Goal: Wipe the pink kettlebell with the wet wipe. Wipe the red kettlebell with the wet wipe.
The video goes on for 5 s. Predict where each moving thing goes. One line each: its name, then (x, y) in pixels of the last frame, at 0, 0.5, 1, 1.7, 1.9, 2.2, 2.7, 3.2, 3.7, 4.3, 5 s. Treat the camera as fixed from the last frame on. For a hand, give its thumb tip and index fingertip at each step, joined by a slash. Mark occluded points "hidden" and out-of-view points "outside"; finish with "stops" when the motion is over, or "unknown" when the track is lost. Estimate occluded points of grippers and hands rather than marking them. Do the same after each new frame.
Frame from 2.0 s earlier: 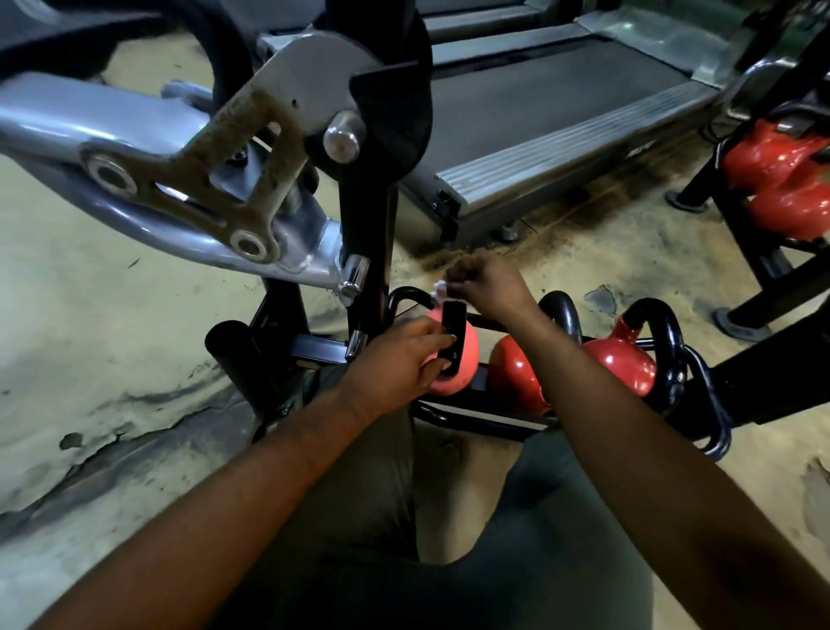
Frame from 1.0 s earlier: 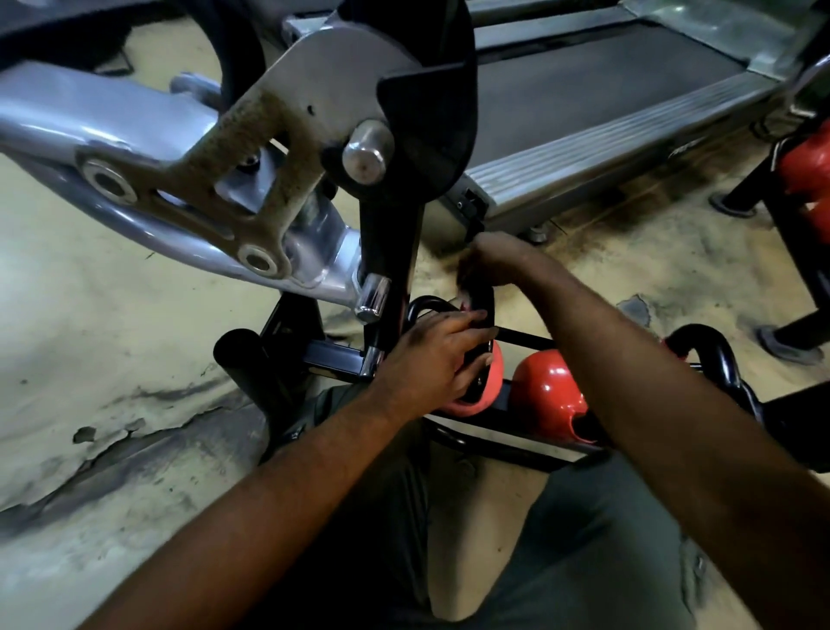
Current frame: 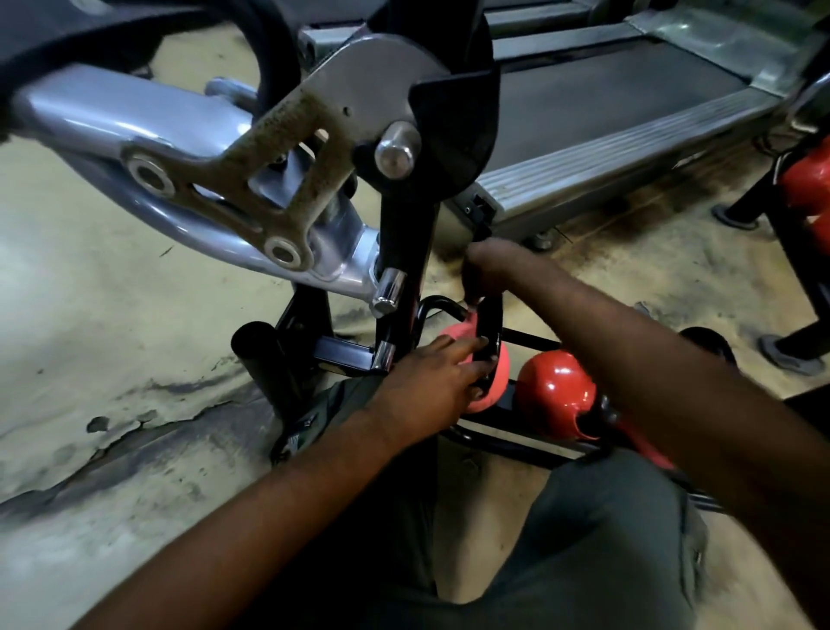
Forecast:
white wet wipe: (504, 298) (503, 284) (479, 296) (507, 328) (480, 328) (485, 343) (477, 347) (468, 375) (506, 356) (499, 381) (586, 383)
left hand: (478, 390)/(490, 361) (477, 381)/(493, 356) (475, 414)/(489, 382) (476, 423)/(487, 401) (469, 411)/(484, 392) (455, 312)/(475, 285) (503, 311)/(497, 290) (507, 304)/(508, 290) (500, 312)/(500, 295) (499, 315)/(498, 297) (549, 315)/(552, 308)
right hand: (470, 306)/(475, 291) (505, 291)/(504, 290) (479, 294)/(487, 295) (500, 345)/(502, 340) (483, 324)/(491, 325) (477, 361)/(485, 352) (478, 384)/(474, 357) (480, 396)/(468, 388) (504, 364)/(504, 365) (498, 392)/(499, 377) (594, 383)/(593, 373)

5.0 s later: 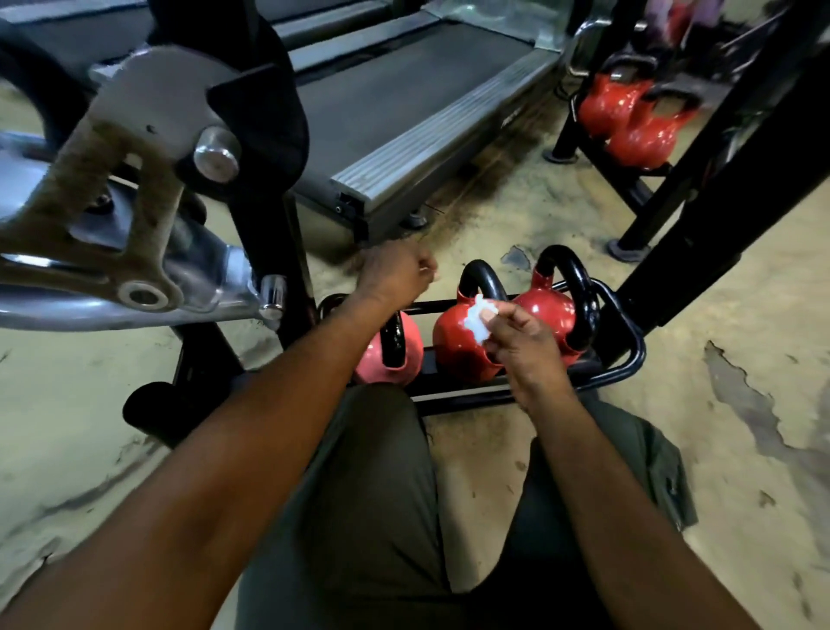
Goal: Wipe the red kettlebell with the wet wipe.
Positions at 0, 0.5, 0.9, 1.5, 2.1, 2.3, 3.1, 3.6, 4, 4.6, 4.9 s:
white wet wipe: (479, 318) (501, 333) (513, 349) (520, 339) (496, 298) (522, 311) (488, 289) (493, 266) (468, 284) (486, 261) (464, 269)
left hand: (432, 274)/(433, 267) (496, 283)/(494, 272) (494, 282)/(491, 268) (496, 283)/(492, 269) (492, 271)/(489, 261) (485, 271)/(485, 261) (503, 326)/(506, 309) (512, 308)/(506, 295) (508, 309)/(505, 294) (509, 308)/(506, 292) (514, 328)/(510, 307)
right hand: (484, 315)/(480, 308) (501, 355)/(492, 339) (517, 363)/(513, 353) (522, 352)/(524, 342) (503, 310)/(497, 304) (527, 316)/(521, 320) (490, 291)/(489, 286) (492, 268)/(491, 268) (462, 278)/(463, 273) (492, 274)/(492, 270) (462, 268)/(460, 264)

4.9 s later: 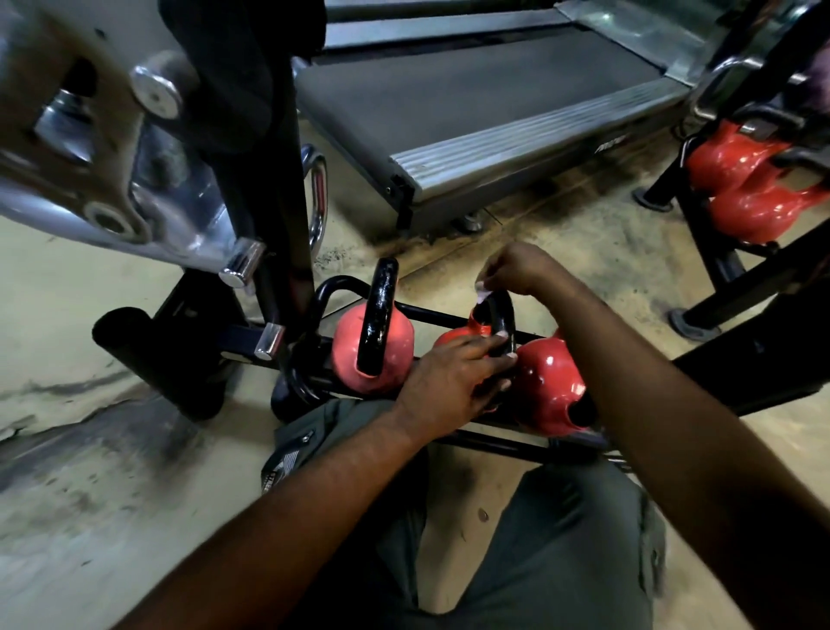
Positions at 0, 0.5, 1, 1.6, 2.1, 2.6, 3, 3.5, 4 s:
white wet wipe: (482, 292) (488, 286) (483, 311) (498, 303) (513, 294) (496, 305) (491, 328) (520, 334) (503, 350)
left hand: (507, 378)/(513, 352) (507, 378)/(514, 352) (507, 381)/(511, 354) (505, 381)/(510, 358) (507, 382)/(510, 359) (497, 403)/(505, 377) (490, 405)/(505, 384) (484, 289)/(494, 279) (511, 309)/(507, 299)
right hand: (480, 291)/(481, 286) (487, 282)/(498, 288) (506, 316)/(492, 321) (483, 307)/(473, 308) (514, 300)/(512, 307) (502, 303)/(504, 303) (498, 334)/(496, 334) (513, 349)/(508, 344) (506, 356)/(509, 360)

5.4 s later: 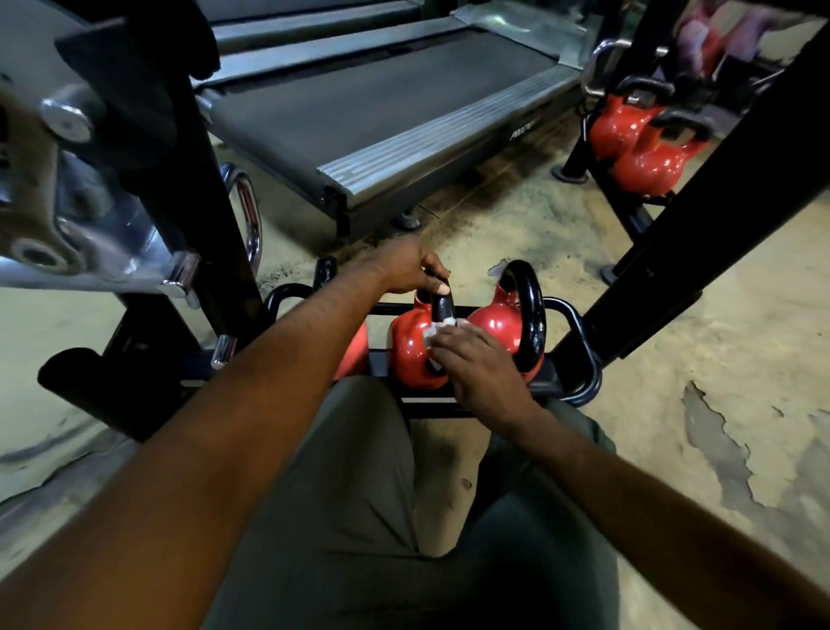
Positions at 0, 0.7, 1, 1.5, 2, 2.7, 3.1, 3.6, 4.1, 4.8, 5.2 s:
white wet wipe: (437, 333) (454, 348) (440, 345) (438, 333) (435, 320) (536, 316) (523, 335) (508, 357) (540, 340) (535, 302) (522, 282)
left hand: (445, 289)/(444, 273) (443, 289)/(443, 273) (444, 290)/(444, 273) (443, 292)/(442, 274) (442, 290)/(443, 275) (519, 279)/(528, 270) (541, 287)/(539, 279) (540, 288)/(538, 280) (539, 286)/(538, 275) (515, 294)/(528, 279) (515, 337)/(538, 319)
right hand: (449, 368)/(431, 345) (463, 367)/(451, 353) (445, 357)/(440, 344) (458, 328)/(437, 323) (444, 336)/(436, 320) (540, 322)/(540, 312) (522, 353)/(524, 335) (520, 377)/(520, 364) (536, 343)/(542, 341) (533, 306)/(536, 311) (518, 285)/(520, 279)

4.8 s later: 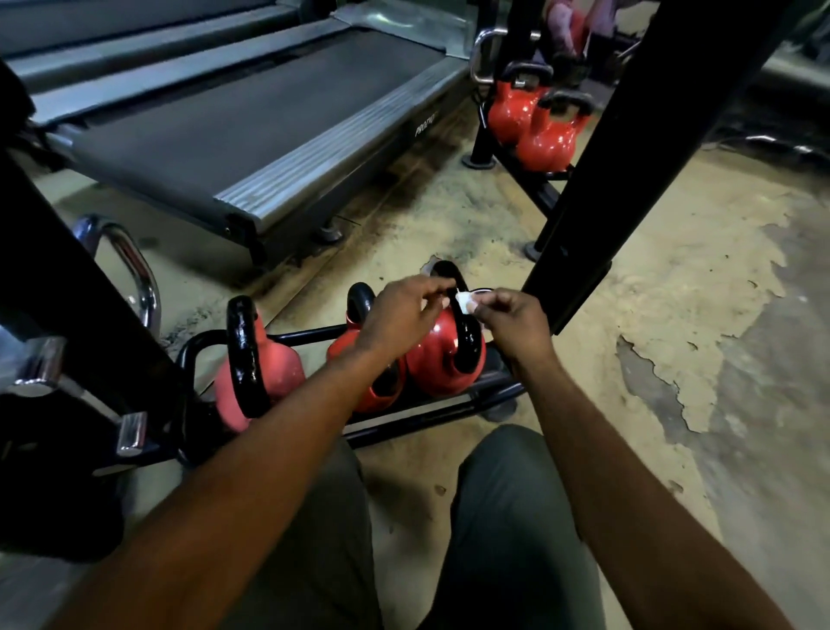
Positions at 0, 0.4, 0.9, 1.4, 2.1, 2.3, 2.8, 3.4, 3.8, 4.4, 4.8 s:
white wet wipe: (466, 301) (449, 284) (441, 268) (427, 271) (450, 267) (457, 266) (460, 269) (463, 272) (464, 273) stops
left hand: (444, 299)/(454, 281) (452, 341)/(471, 319) (463, 313)/(462, 293) (469, 321)/(466, 292) (468, 337)/(469, 309) (468, 339)/(470, 309) (469, 340)/(472, 309) (469, 341)/(468, 310) (464, 346)/(472, 321) (463, 348)/(468, 322) (458, 378)/(472, 346)
right hand: (464, 306)/(468, 310) (446, 287)/(447, 281) (442, 272)/(446, 269) (427, 268)/(435, 272) (453, 267)/(444, 271) (466, 268)/(459, 271) (432, 281)/(432, 275) (470, 289)/(456, 283) (432, 273)/(432, 266) (468, 290)/(466, 293) (435, 288)/(435, 280)

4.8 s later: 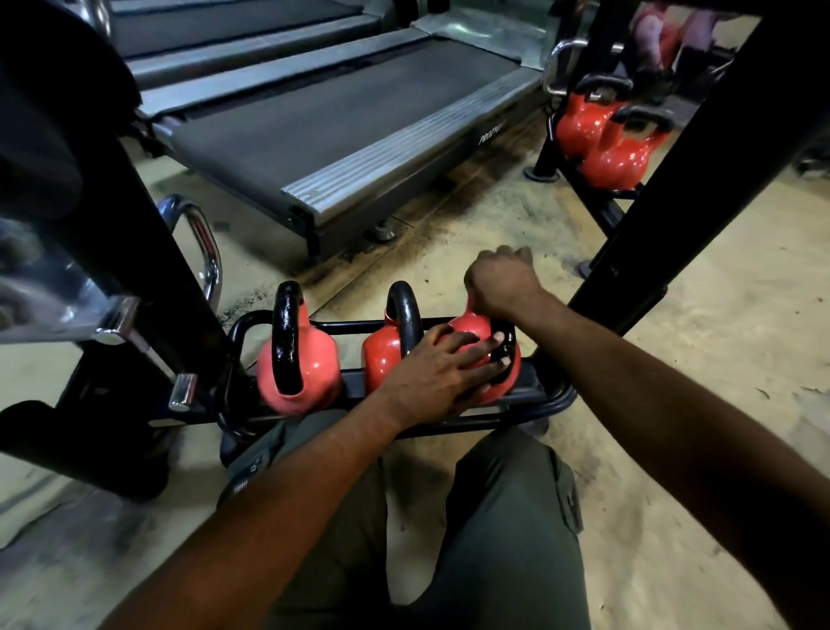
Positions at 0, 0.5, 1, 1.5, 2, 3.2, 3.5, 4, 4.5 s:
white wet wipe: (506, 289) (506, 294) (495, 309) (483, 325) (495, 341) (510, 360) (479, 344) (487, 369) (511, 377)
left hand: (485, 386)/(504, 357) (474, 282)/(484, 268) (488, 283)/(491, 274) (488, 304)/(496, 287) (495, 306)/(498, 288) (500, 322)/(500, 301) (500, 321)/(500, 301) (502, 322)/(502, 302) (505, 333)/(509, 316)
right hand: (473, 294)/(475, 287) (506, 306)/(483, 307) (482, 324)/(486, 313) (506, 324)/(488, 318) (487, 353)/(495, 352) (514, 369)/(517, 356) (512, 344)/(493, 339) (496, 389)/(490, 371) (508, 388)/(513, 378)

